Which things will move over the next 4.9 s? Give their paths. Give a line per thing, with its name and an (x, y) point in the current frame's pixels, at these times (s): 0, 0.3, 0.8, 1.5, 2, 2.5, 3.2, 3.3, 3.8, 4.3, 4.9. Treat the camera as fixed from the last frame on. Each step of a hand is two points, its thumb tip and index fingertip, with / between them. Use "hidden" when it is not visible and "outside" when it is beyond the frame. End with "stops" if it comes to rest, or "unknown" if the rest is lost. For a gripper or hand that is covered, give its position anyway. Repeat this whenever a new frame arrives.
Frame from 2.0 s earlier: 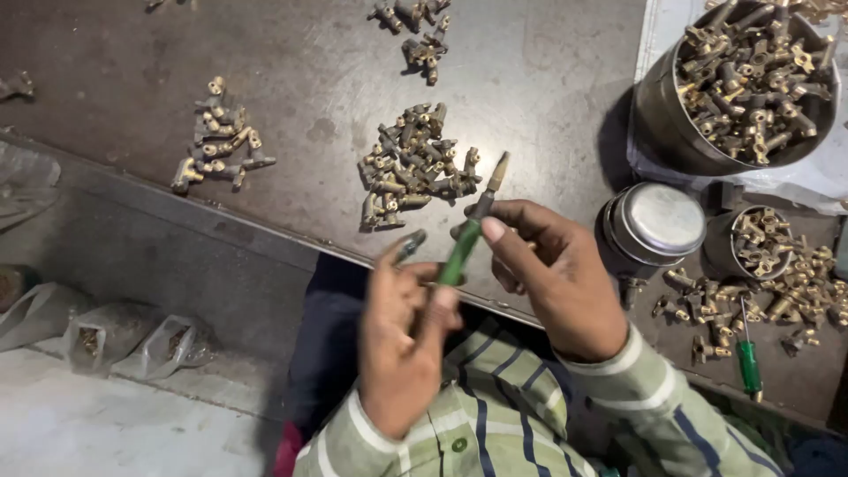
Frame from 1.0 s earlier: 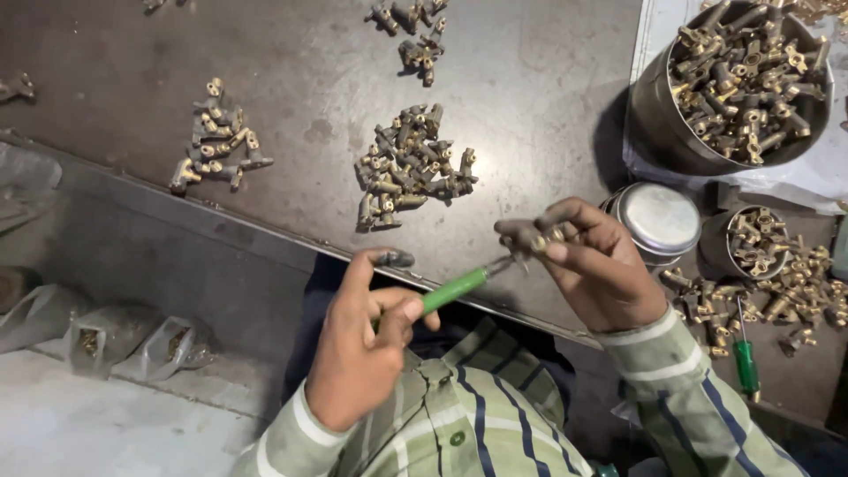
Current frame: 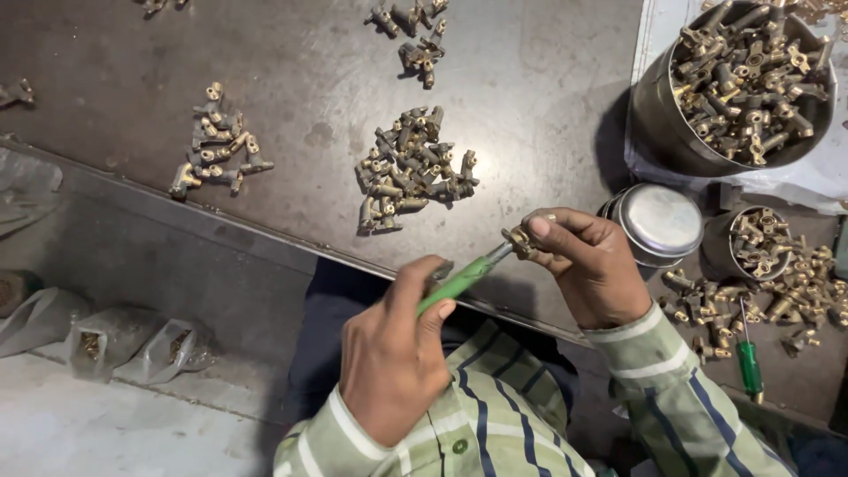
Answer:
green-handled tool: (458, 282) (457, 283) (454, 294) (462, 285) (445, 279) (421, 273) (388, 277) (401, 273) (427, 272) (408, 315) (431, 316)
brass valve fitting: (525, 237) (527, 229) (525, 245) (543, 242) (606, 200) hidden hidden hidden hidden hidden hidden
brass valve fitting: (468, 166) (468, 166) (468, 166) (468, 166) (468, 166) (468, 166) (484, 166) (478, 168) (496, 222) (447, 271) (462, 268)
left hand: (444, 299)/(435, 260) (437, 294)/(422, 250) (427, 300)/(416, 259) (439, 311)/(426, 271) (433, 288)/(401, 235) (402, 290)/(376, 249) (367, 294)/(344, 259) (385, 288)/(364, 251) (418, 287)/(402, 245) (403, 331)/(383, 281) (418, 326)/(392, 276)
right hand: (545, 227)/(529, 223) (543, 227)/(519, 211) (546, 244)/(530, 231) (580, 213)/(540, 205) (638, 202)/(624, 183) (791, 130)/(789, 131) (491, 172)/(487, 143) (487, 173)/(483, 148) (511, 225)/(503, 204) (472, 270)/(466, 249) (468, 252)/(457, 237)

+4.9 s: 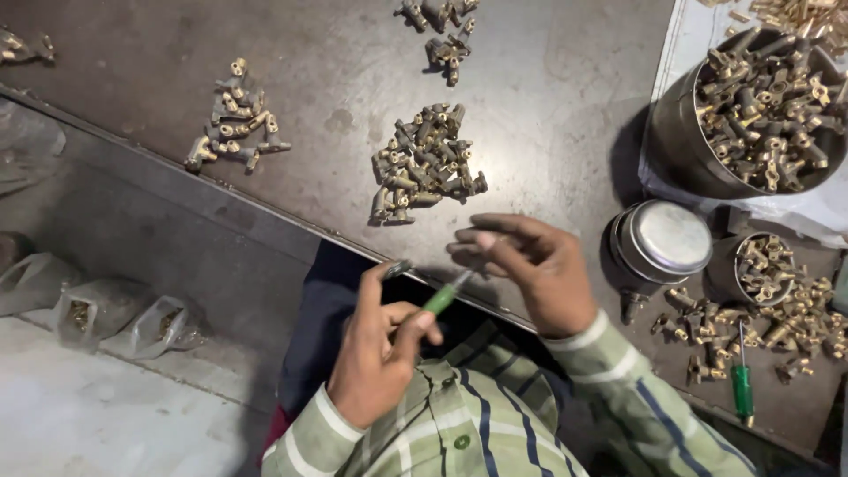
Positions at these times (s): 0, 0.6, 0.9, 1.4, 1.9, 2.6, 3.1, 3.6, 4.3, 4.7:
green-handled tool: (436, 305) (373, 320) (442, 304) (560, 328) (589, 374) (584, 357) (488, 267) (452, 262) (440, 270) (447, 274)
brass valve fitting: (478, 256) (417, 275) (519, 228) (602, 284) (606, 305) (584, 272) (568, 248) (548, 221) (538, 231) (546, 231)
left hand: (423, 315)/(399, 262) (370, 328)/(343, 292) (431, 308)/(423, 272) (466, 314)/(450, 237) (436, 297)/(509, 225) (465, 302)/(501, 235) (478, 301)/(447, 229) (414, 286)/(428, 260) (410, 279)/(397, 233) (424, 281)/(413, 239)
right hand: (478, 244)/(467, 229) (525, 229)/(519, 229) (503, 231)/(488, 211) (549, 280)/(534, 260) (538, 310)/(517, 283) (546, 292)/(514, 262) (506, 220)/(490, 202) (564, 194)/(530, 186) (555, 221)/(539, 200) (561, 225)/(542, 204)

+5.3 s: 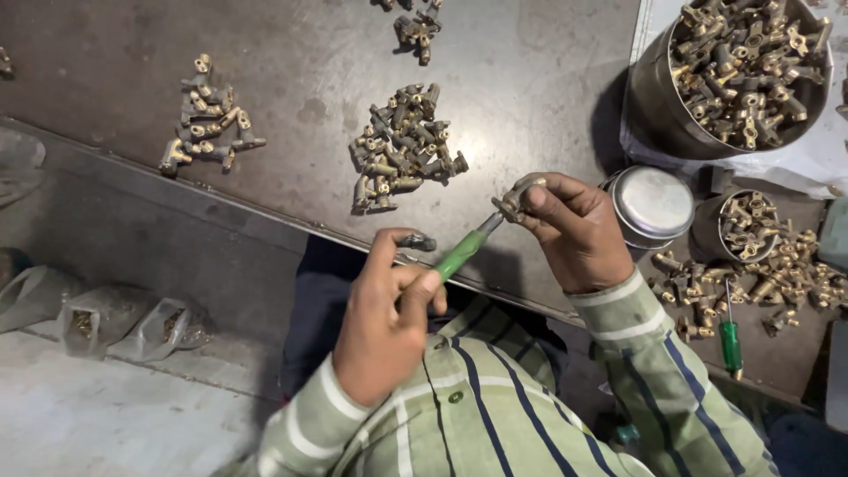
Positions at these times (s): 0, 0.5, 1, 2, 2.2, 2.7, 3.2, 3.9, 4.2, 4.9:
green-handled tool: (453, 260) (440, 252) (435, 264) (462, 229) (604, 171) (382, 219) (332, 224) (422, 226) (385, 299) (448, 295)
brass valve fitting: (518, 199) (531, 185) (517, 218) (749, 122) outside hidden hidden hidden hidden hidden
brass valve fitting: (424, 49) (424, 49) (424, 49) (424, 49) (424, 49) (424, 49) (437, 54) (478, 188) (441, 242) (503, 240)
left hand: (429, 271)/(418, 237) (426, 263)/(407, 226) (420, 268)/(403, 226) (446, 242)/(452, 178) (577, 194)/(594, 122) (369, 231)/(340, 198) (321, 241)/(286, 215) (414, 261)/(427, 213) (375, 318)/(348, 278) (429, 309)/(404, 252)
right hand: (543, 193)/(526, 187) (564, 171)/(544, 167) (536, 209)/(521, 204) (622, 186)/(578, 190) (597, 206)/(566, 212) (487, 93)/(484, 90) (456, 58)/(462, 51) (502, 190)/(492, 165) (486, 225)/(475, 209) (481, 222)/(466, 198)

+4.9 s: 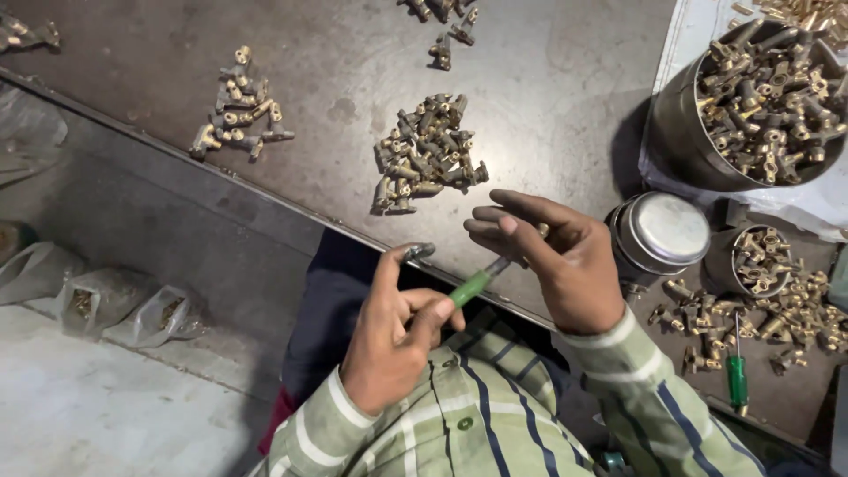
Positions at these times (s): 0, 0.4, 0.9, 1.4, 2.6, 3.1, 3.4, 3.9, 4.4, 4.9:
green-handled tool: (464, 293) (343, 313) (435, 281) (580, 318) (474, 240) (479, 250) (463, 258) (466, 275) (477, 263) (470, 271)
brass valve fitting: (533, 240) (391, 268) (531, 217) hidden (566, 242) (555, 213) (541, 226) (549, 219) (556, 217) (580, 218)
left hand: (445, 305)/(423, 248) (344, 318)/(314, 285) (420, 289)/(412, 253) (471, 305)/(457, 215) (455, 270)/(428, 224) (432, 280)/(447, 257) (425, 275)/(429, 236) (434, 287)/(431, 253) (452, 282)/(443, 237) (454, 278)/(437, 231)
right hand: (505, 223)/(490, 199) (536, 224)/(529, 246) (551, 198)/(526, 180) (556, 266)/(541, 236) (522, 218)/(506, 212) (574, 205)/(552, 181) (555, 223)/(538, 207) (562, 225)/(547, 211) (570, 219)/(555, 207) (584, 220)/(562, 202)

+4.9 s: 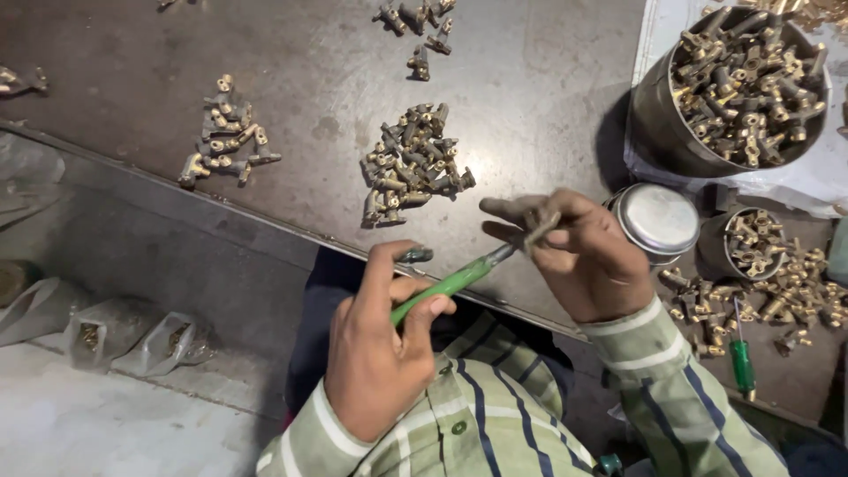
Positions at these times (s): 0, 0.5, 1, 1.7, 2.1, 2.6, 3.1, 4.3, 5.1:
green-handled tool: (450, 285) (457, 296) (434, 278) (423, 294) (435, 273) (384, 274) (361, 283) (365, 319) (373, 305)
brass valve fitting: (538, 231) (576, 206) (546, 204) (514, 246) (739, 136) hidden hidden hidden hidden
brass valve fitting: (461, 180) (461, 180) (461, 180) (461, 180) (461, 180) (461, 180) (501, 193) (413, 275) (476, 234)
left hand: (435, 293)/(415, 248) (428, 309)/(420, 259) (423, 295)/(401, 258) (412, 299)/(386, 246) (423, 281)/(393, 236) (370, 289)/(345, 255) (348, 299)/(320, 264) (354, 336)/(337, 303) (361, 322)/(344, 285)
right hand: (557, 227)/(533, 211) (581, 212)/(566, 198) (577, 212)/(552, 188) (529, 247)/(516, 229) (757, 126)/(758, 115) (587, 163)/(582, 151) (513, 188)/(506, 171) (488, 243)/(469, 221) (464, 202)/(461, 186)

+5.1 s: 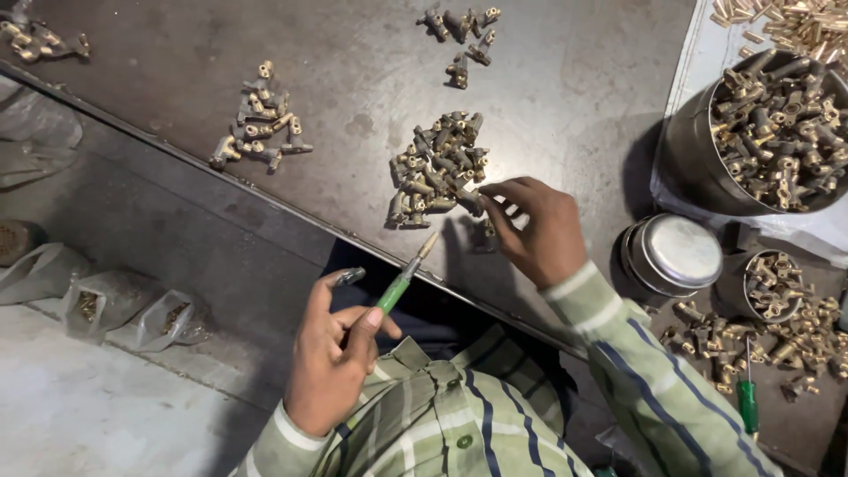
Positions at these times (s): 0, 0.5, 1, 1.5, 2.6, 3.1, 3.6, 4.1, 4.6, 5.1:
green-handled tool: (390, 297) (381, 303) (379, 302) (339, 285) (369, 317) (439, 311) (430, 313) (453, 344) (429, 369) (465, 373)
brass valve fitting: (485, 235) (485, 235) (485, 235) (485, 235) (485, 235) (485, 235) (494, 268) (516, 303) (478, 330) (510, 346)
brass valve fitting: hidden hidden (485, 196) (460, 249) (426, 277) (500, 262) (431, 279) stops
left hand: (377, 312)/(362, 274) (370, 317)/(354, 281) (374, 315)/(349, 278) (332, 301)/(317, 254) (371, 325)/(350, 289) (426, 321)/(421, 293) (425, 322)/(428, 311) (438, 363)/(433, 321) (422, 382)/(413, 350) (455, 385)/(446, 360)
right hand: (489, 205)/(487, 188) (472, 190)/(468, 171) (497, 185)/(492, 187) (481, 251)/(464, 236) (488, 256)/(482, 238) (503, 268)/(500, 239) (531, 280)/(498, 260) (531, 307)/(522, 291) (543, 330)/(535, 297) (529, 351)/(515, 329)

